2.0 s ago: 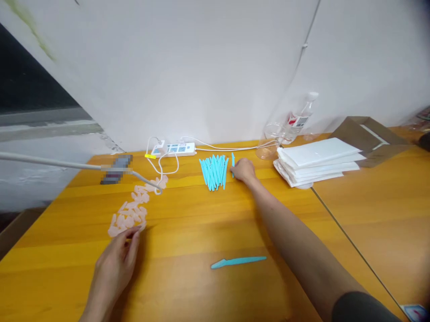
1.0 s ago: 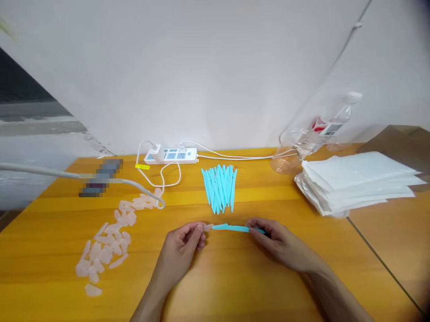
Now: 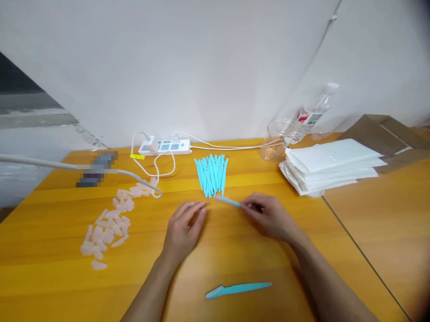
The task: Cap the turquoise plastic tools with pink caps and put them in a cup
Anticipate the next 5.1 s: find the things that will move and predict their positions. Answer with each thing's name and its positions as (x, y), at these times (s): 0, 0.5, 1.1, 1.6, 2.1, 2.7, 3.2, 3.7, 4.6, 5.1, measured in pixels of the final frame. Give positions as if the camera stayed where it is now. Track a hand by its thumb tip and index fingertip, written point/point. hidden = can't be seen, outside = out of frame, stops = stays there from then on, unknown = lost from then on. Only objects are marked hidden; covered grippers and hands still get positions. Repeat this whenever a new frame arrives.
turquoise plastic tool: (235, 204) (261, 195) (262, 198) (264, 205) stops
turquoise plastic tool: hidden hidden hidden hidden (206, 182) (209, 218) (212, 222) (216, 216) (268, 185) (259, 190)
translucent pink cap: (220, 198) (255, 178) (256, 178) (256, 185) stops
translucent pink cap: hidden hidden hidden hidden hidden (93, 273) (130, 240) (190, 219) (258, 175) (256, 176)
left hand: (204, 214)/(208, 205) (205, 211)/(207, 206) (207, 180)/(205, 184) (207, 180)/(205, 182) (210, 178)/(207, 181) (201, 234)/(202, 235) (129, 246)/(128, 239) (185, 221)/(185, 216) (196, 224)/(193, 210) (198, 225)/(199, 216)
right hand: (245, 204)/(243, 207) (258, 192)/(260, 198) (256, 189)/(262, 201) (238, 199)/(241, 210) (231, 205)/(238, 218) (225, 215)/(224, 224) (223, 221)/(219, 227) (228, 217)/(226, 225) (269, 188)/(265, 190) (261, 191)/(260, 190)

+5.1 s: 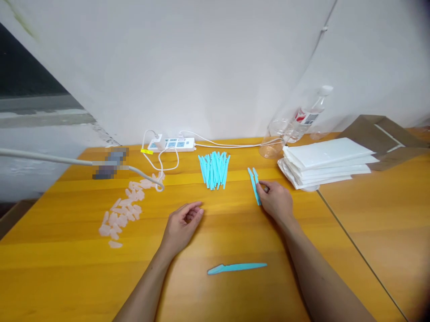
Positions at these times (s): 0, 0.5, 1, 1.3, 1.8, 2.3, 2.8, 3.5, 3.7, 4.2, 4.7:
turquoise plastic tool: hidden hidden (204, 172) (213, 183) (219, 208) (217, 212) (223, 209) (256, 182) (255, 184) (255, 182) (257, 186)
turquoise plastic tool: hidden hidden hidden hidden hidden hidden hidden hidden hidden (205, 172) (214, 199)
translucent pink cap: (255, 170) (246, 170) (247, 169) (247, 170) hidden hidden hidden hidden hidden hidden hidden
translucent pink cap: hidden hidden hidden hidden hidden (142, 225) (205, 207) (253, 172) stops
left hand: (202, 211)/(202, 205) (201, 203)/(200, 201) (208, 175)/(205, 180) (215, 185)/(213, 192) (154, 238)/(154, 231) (151, 234)/(151, 222) (200, 209)/(197, 207) (199, 209)/(197, 202) (183, 212)/(181, 206) (211, 182)/(207, 190) (212, 224)/(211, 223)
right hand: (260, 184)/(259, 184) (250, 185)/(251, 184) (254, 181)/(253, 182) (236, 189)/(232, 191) (224, 211)/(224, 214) (225, 213)/(226, 217) (230, 209)/(231, 215) (258, 182)/(258, 186) (256, 183)/(255, 184) (252, 183)/(249, 186) (223, 206)/(222, 212)

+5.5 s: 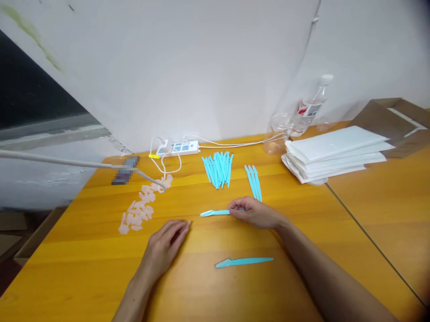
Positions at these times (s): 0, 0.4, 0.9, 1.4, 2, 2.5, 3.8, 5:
turquoise plastic tool: (221, 212) (225, 211) (228, 211) (263, 178) hidden hidden (260, 182) (260, 182)
turquoise plastic tool: hidden hidden hidden hidden (229, 169) (227, 161) (233, 214) (236, 216)
translucent pink cap: (189, 223) (200, 214) (212, 213) (257, 167) (256, 166) hidden hidden hidden
translucent pink cap: hidden hidden hidden hidden (130, 219) hidden (208, 222) (218, 218)
left hand: (183, 233)/(187, 226) (194, 224)/(199, 220) (208, 221)/(212, 212) (168, 215)/(165, 208) (132, 221)/(128, 223) unknown
right hand: (230, 212)/(231, 218) (233, 211)/(234, 216) (236, 209)/(237, 215) (263, 182)/(265, 185) (231, 172)/(236, 174) (227, 166)/(230, 170) (240, 214)/(244, 223) (242, 215)/(241, 222)

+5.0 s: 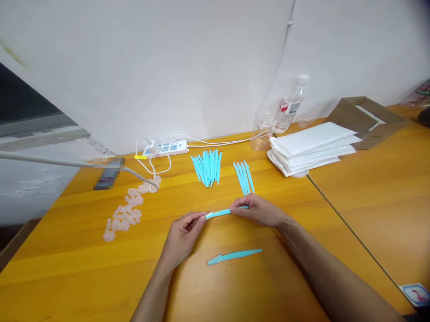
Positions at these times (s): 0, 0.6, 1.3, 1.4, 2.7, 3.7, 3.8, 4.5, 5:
turquoise plastic tool: (226, 212) (263, 168) (251, 176) stops
turquoise plastic tool: hidden hidden hidden hidden (223, 197) (217, 213) stops
translucent pink cap: (208, 216) (254, 157) (247, 163) (247, 163) hidden hidden hidden hidden hidden
translucent pink cap: hidden hidden hidden hidden hidden (136, 232) (138, 232) (201, 215) (201, 216)
left hand: (205, 219)/(208, 216) (200, 216)/(198, 206) (201, 218)/(203, 210) (200, 216)/(201, 210) (166, 222)/(166, 218) (132, 243)/(138, 232) (139, 242)/(142, 232) (199, 223)/(206, 215) (197, 223)/(204, 216)
right hand: (231, 210)/(231, 218) (266, 172)/(265, 174) (252, 179)/(253, 178) (251, 178)/(252, 178) (226, 202)/(220, 200) (223, 213)/(222, 214) stops

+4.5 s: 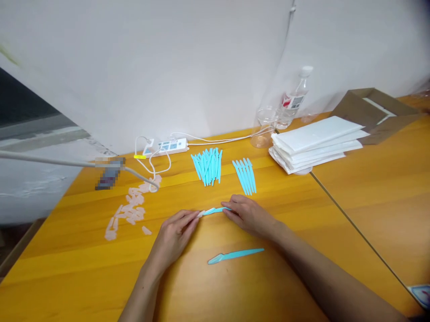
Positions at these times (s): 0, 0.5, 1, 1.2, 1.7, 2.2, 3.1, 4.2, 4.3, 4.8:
turquoise plastic tool: (219, 209) (219, 210) (218, 211) (220, 210) (255, 178) (257, 174) (250, 173) stops
turquoise plastic tool: hidden hidden hidden hidden hidden hidden (218, 164) (216, 202) (215, 197) (215, 196)
translucent pink cap: (202, 214) (201, 215) (201, 217) (201, 217) (246, 166) (254, 162) hidden hidden hidden hidden
translucent pink cap: (146, 231) (146, 231) (146, 231) (146, 231) (146, 231) (146, 231) (162, 227) (194, 201) (195, 200) (197, 203)
left hand: (199, 222)/(206, 214) (197, 222)/(205, 215) (196, 225)/(203, 218) (196, 225)/(203, 217) (188, 216)/(183, 198) (142, 236)/(143, 223) (161, 233)/(164, 227) (189, 202)/(193, 199) (192, 203)/(196, 201) (195, 207)/(198, 205)
right hand: (226, 211)/(222, 211) (226, 211)/(223, 212) (226, 210)/(224, 213) (226, 210)/(225, 213) (251, 183)/(248, 181) (258, 175)/(259, 175) (221, 164)/(222, 169) (230, 196)/(232, 204) stops

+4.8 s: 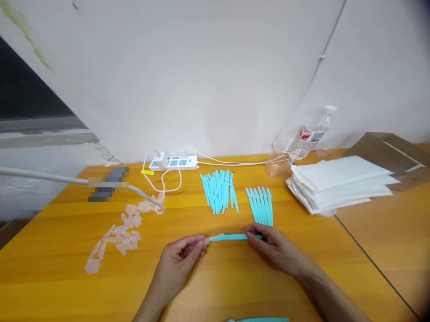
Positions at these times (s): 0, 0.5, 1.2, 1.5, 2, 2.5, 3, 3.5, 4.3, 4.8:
turquoise plastic tool: (233, 237) (282, 197) (276, 205) (274, 207) (276, 209) stops
turquoise plastic tool: hidden hidden hidden (211, 193) (248, 210) (229, 241) (238, 251) (243, 247) (239, 253) (291, 202)
translucent pink cap: (208, 240) (269, 182) (275, 192) (272, 192) hidden hidden hidden hidden hidden hidden
translucent pink cap: hidden hidden hidden hidden hidden (123, 249) (158, 250) (212, 246) (218, 255) (281, 189)
left hand: (205, 245)/(207, 240) (203, 243)/(199, 224) (205, 237)/(205, 230) (216, 200)/(213, 200) (241, 225)/(239, 233) (114, 261)/(118, 249) (152, 263)/(157, 252) (206, 246)/(206, 252) (213, 254)/(213, 260) (203, 240)/(202, 227)
right hand: (248, 234)/(249, 244) (286, 206)/(284, 210) (277, 210)/(279, 211) (274, 211)/(276, 212) (249, 223)/(242, 223) (239, 244)/(243, 252) (251, 252)/(252, 260) (255, 247)/(257, 256) (253, 253)/(252, 262) (294, 207)/(291, 209)

